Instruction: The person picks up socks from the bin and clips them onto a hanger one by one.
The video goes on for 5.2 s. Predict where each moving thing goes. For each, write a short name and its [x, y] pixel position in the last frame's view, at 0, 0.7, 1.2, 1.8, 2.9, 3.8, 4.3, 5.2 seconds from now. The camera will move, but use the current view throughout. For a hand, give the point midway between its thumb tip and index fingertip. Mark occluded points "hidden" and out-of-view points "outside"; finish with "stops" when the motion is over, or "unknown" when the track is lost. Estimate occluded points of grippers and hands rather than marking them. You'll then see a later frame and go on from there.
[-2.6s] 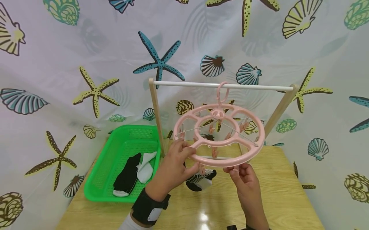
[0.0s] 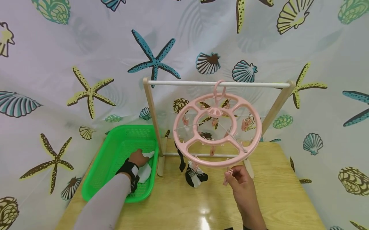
white sock: hidden [151, 161] [163, 164] [188, 204] [212, 195] [212, 202] [213, 197] [214, 193]

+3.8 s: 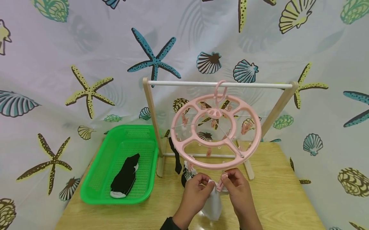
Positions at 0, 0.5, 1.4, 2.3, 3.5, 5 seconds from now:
white sock: [213, 203] [214, 198] [215, 194] [218, 175] [196, 177] [196, 177]
left hand: [214, 179] [213, 178] [216, 162] [212, 159] [201, 156] [198, 157]
right hand: [221, 172] [221, 172] [223, 169] [228, 170] [239, 153] [230, 163]

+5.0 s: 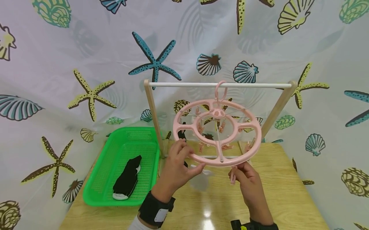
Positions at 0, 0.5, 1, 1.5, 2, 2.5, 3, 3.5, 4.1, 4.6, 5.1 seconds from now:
plain black sock: [127, 176] [127, 176] [127, 176] [127, 176] [132, 171] [134, 168] [132, 168] [135, 168] [152, 178] [193, 212] [211, 205]
left hand: [199, 158] [196, 157] [165, 153] [133, 155] [137, 160] [137, 162] [135, 162] [140, 155] [153, 165] [196, 195] [213, 190]

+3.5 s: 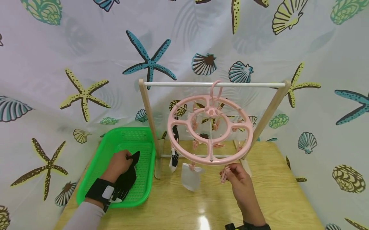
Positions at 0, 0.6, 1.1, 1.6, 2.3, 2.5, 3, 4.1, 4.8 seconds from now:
plain black sock: [130, 169] [148, 179] [190, 213] [209, 205] [212, 194] [212, 196] [212, 195] [211, 185] [211, 185]
left hand: [136, 156] [149, 166] [192, 195] [209, 190] [214, 178] [215, 177] [214, 176] [208, 158] [207, 157]

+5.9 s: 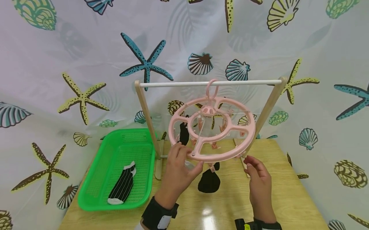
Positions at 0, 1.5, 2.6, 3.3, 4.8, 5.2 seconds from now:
left hand: [198, 156] [190, 154] [188, 151] [168, 159] [126, 165] [133, 168]
right hand: [245, 156] [231, 151] [231, 159] stops

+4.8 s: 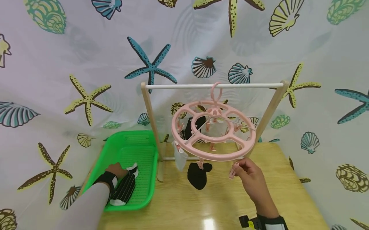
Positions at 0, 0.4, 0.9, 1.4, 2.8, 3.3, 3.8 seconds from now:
black striped sock with white trim: [126, 186] [130, 185] [134, 183] [144, 171] [217, 195] [220, 190] hidden
left hand: [129, 167] [136, 170] [141, 166] [149, 157] [219, 182] [224, 174] unknown

